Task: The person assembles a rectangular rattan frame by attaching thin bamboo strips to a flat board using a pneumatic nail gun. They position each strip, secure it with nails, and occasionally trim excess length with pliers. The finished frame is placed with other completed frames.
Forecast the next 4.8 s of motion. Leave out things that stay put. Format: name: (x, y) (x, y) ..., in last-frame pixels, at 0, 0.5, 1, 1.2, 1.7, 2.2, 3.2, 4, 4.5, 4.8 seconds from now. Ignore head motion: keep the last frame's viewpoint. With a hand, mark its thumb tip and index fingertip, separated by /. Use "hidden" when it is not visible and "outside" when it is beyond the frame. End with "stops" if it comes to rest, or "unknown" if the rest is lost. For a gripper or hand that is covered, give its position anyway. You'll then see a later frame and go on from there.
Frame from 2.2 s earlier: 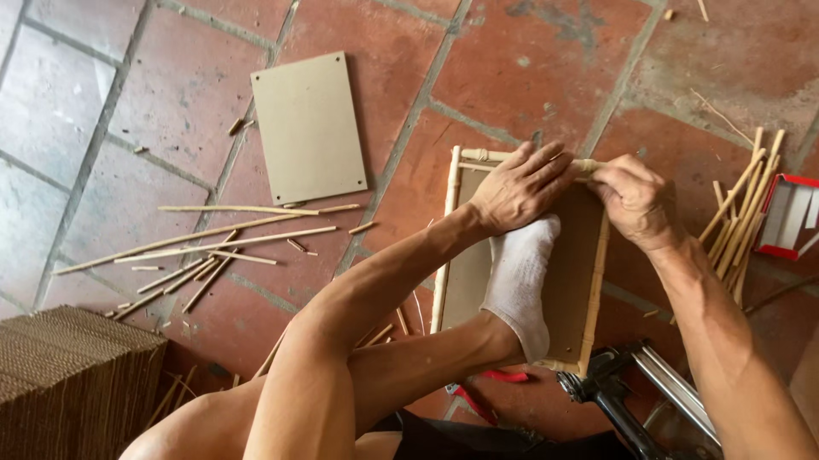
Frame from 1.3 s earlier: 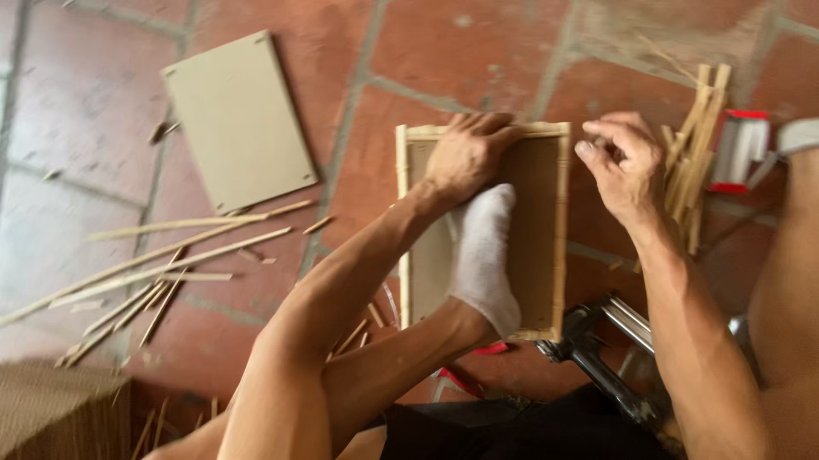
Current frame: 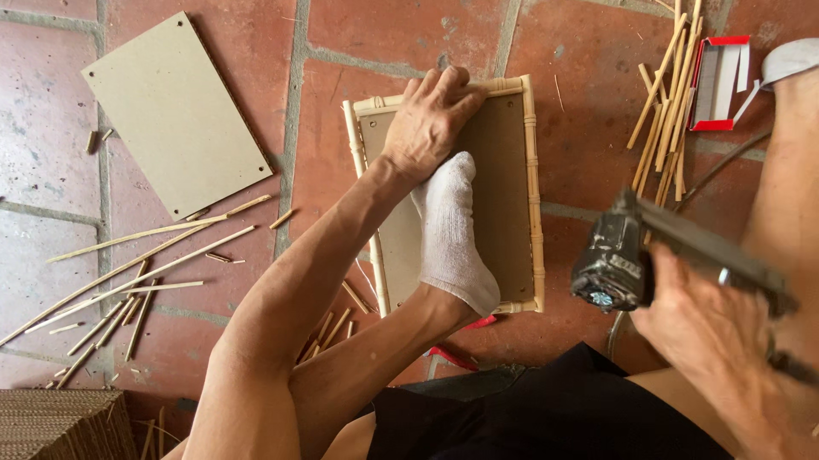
pneumatic nail gun: (665, 268) (571, 176) (562, 175) (561, 176) (574, 177) (602, 129) (585, 176) (566, 178) (563, 183) (538, 169)
left hand: (457, 112)/(481, 90) (459, 119)/(481, 85) (462, 114)/(485, 81) (470, 121)/(489, 85) (469, 114)/(500, 88) (462, 119)/(498, 89) (471, 115)/(501, 85) (470, 119)/(497, 90) (457, 112)/(479, 89) (437, 131)/(449, 99)
right hand: (646, 285)/(663, 241) (561, 181)/(566, 161) (551, 182)/(564, 171) (538, 188)/(562, 177) (553, 185)/(571, 163) (599, 173)/(619, 147) (577, 187)/(590, 165) (551, 189)/(571, 182) (543, 197)/(563, 168) (556, 179)/(547, 156)

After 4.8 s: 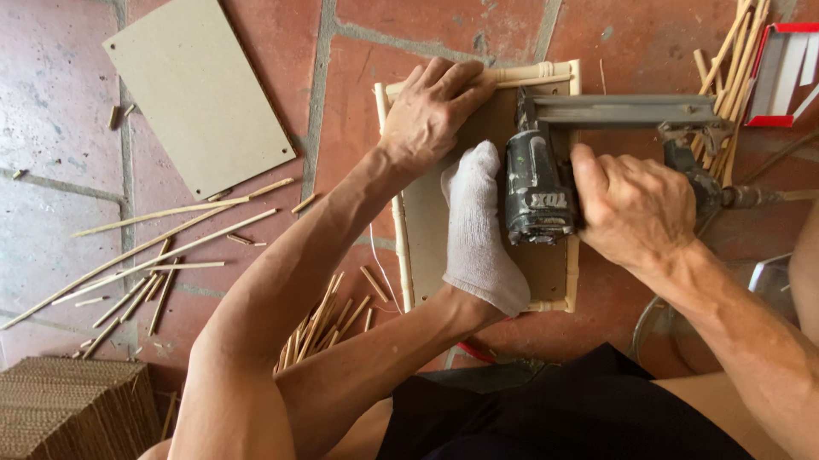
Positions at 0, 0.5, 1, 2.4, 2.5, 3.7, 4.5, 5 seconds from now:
rattan frame with board: (484, 189) (486, 188) (487, 184) (491, 181) (491, 181) (414, 172) (461, 181) (474, 203)
pneumatic nail gun: (595, 169) (572, 169) (545, 167) (500, 165) (540, 184) (597, 351) (596, 343) (619, 311)
left hand: (471, 117)/(487, 82) (454, 154)/(452, 80) (416, 88)/(425, 66) (394, 71)/(408, 79) (392, 68)/(406, 76) (469, 166)/(453, 110) (391, 139)/(376, 170) (390, 141)/(392, 103)
right hand: (600, 174)/(593, 150) (565, 163)/(563, 144) (541, 164)/(533, 142) (497, 146)/(507, 132) (539, 165)/(545, 135) (543, 354)/(549, 335) (570, 343)/(568, 327) (611, 357)/(608, 335)

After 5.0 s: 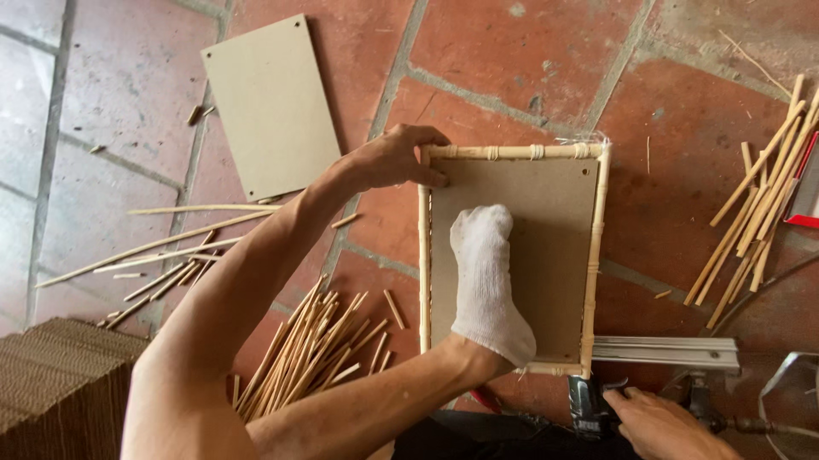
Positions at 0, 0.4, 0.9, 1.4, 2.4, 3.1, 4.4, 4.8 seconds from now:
rattan frame with board: (511, 256) (508, 256) (508, 258) (506, 257) (493, 253) (495, 255) (516, 240) (511, 250)
left hand: (441, 184)/(448, 148) (441, 192)/(453, 156) (445, 184)/(448, 156) (450, 182)/(454, 152) (548, 172)/(549, 149) (507, 173)/(501, 155) (554, 178)/(551, 131) (551, 184)/(553, 137)
right hand: (625, 436)/(624, 412) (626, 215)/(629, 195) (488, 189)/(507, 179) (576, 150)/(570, 125) (555, 172)/(552, 136) (662, 177)/(667, 172) (591, 140)/(599, 140) (583, 145)/(591, 145)

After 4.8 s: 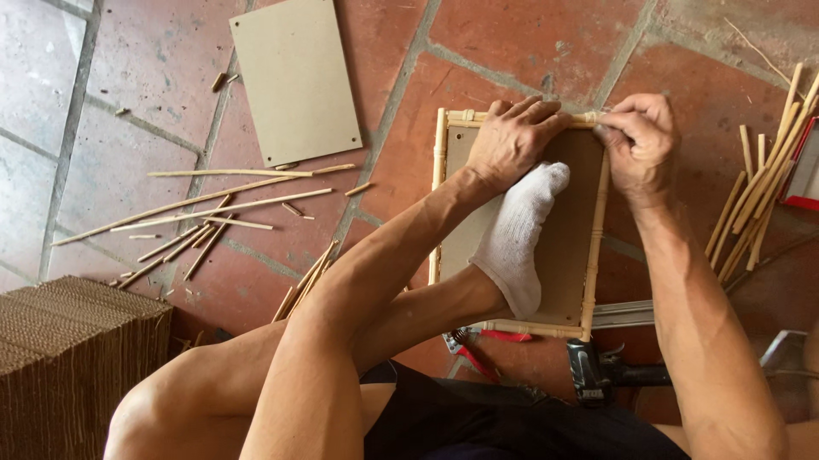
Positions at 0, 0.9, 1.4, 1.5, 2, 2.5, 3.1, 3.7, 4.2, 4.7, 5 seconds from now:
pneumatic nail gun: (617, 360) (638, 361) (630, 358) (629, 359) (639, 366) (639, 366) (639, 366) (676, 379) (680, 224) (658, 222) (657, 223)
left hand: (560, 160)/(564, 114) (552, 140)/(558, 127) (548, 146)/(545, 134) (551, 139)/(547, 130) (559, 141)/(556, 134) (564, 147)/(555, 147) (567, 136)/(559, 135) (574, 134)/(564, 136) stops
right hand: (593, 123)/(601, 122) (621, 387)/(599, 352) (616, 385)/(593, 351) (623, 384)/(596, 350) (629, 313)/(634, 273) (590, 171)/(589, 141) (643, 210)/(665, 172) (667, 397)/(641, 354) (648, 234)/(661, 209) (640, 230)/(645, 213) (624, 232)/(638, 219)

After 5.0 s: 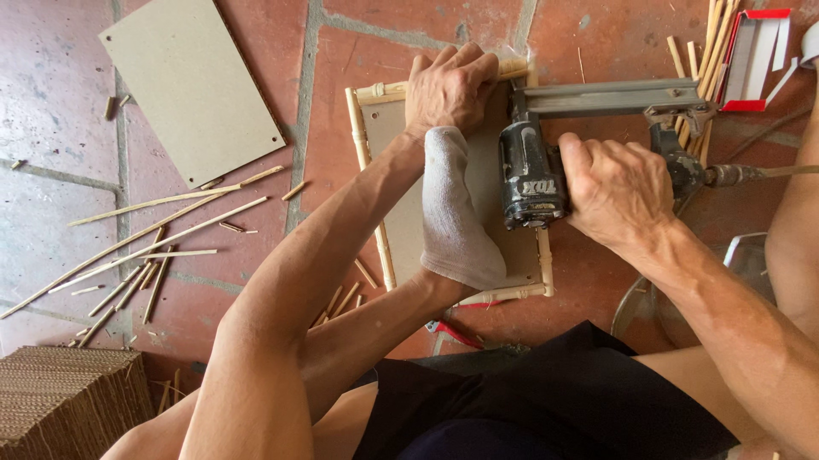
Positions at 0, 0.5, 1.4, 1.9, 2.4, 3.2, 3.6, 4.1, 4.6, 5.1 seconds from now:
rattan frame with board: (453, 183) (457, 178) (460, 174) (462, 173) (463, 174) (466, 175) (464, 164) (442, 152) (457, 188) (457, 188)
pneumatic nail gun: (586, 153) (585, 149) (546, 145) (527, 144) (491, 146) (458, 146) (632, 234) (623, 276) (620, 280) (624, 272)
left hand: (497, 80)/(484, 84) (445, 85)/(467, 76) (388, 101)/(411, 78) (393, 97)/(413, 75) (376, 77)/(377, 77) (367, 78)/(377, 63) (367, 73)/(377, 64) (334, 75)/(346, 78) (434, 277)/(431, 247) (441, 255)/(430, 243)
right hand: (565, 168)/(575, 151) (563, 167)/(565, 145) (545, 152)/(534, 145) (521, 141)/(517, 141) (483, 147)/(478, 131) (450, 146)/(454, 139) (612, 253)/(621, 213) (589, 289)/(600, 269) (587, 285)/(592, 267) (436, 245)/(447, 238)

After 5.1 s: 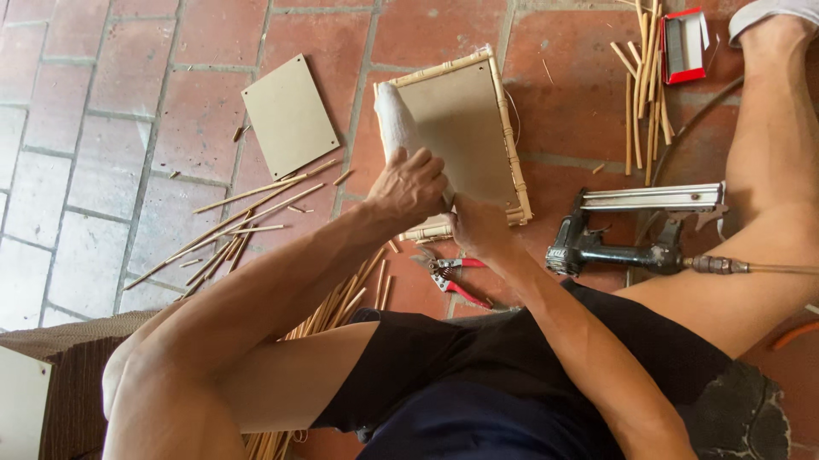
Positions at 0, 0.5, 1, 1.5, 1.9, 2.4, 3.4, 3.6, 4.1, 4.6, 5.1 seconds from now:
rattan frame with board: (454, 143) (454, 143) (472, 128) (480, 120) stops
bunch of long thin bamboo strips: (246, 204) (246, 204) (246, 204) (246, 204) (246, 204) (247, 188) (261, 180) (296, 159) (405, 151) (424, 193) (433, 189)
left hand: (444, 201)/(433, 189) (396, 197)/(399, 192) (418, 159)/(421, 161) unknown
right hand: (447, 210)/(457, 208) (435, 224)/(436, 219) (521, 173)/(527, 162) (484, 196)/(480, 196) (502, 187)/(502, 192) (485, 211)/(483, 208) (465, 217)/(463, 212) (441, 172)/(439, 160) (499, 120)/(495, 129) (467, 204)/(470, 183) (487, 188)/(489, 177)

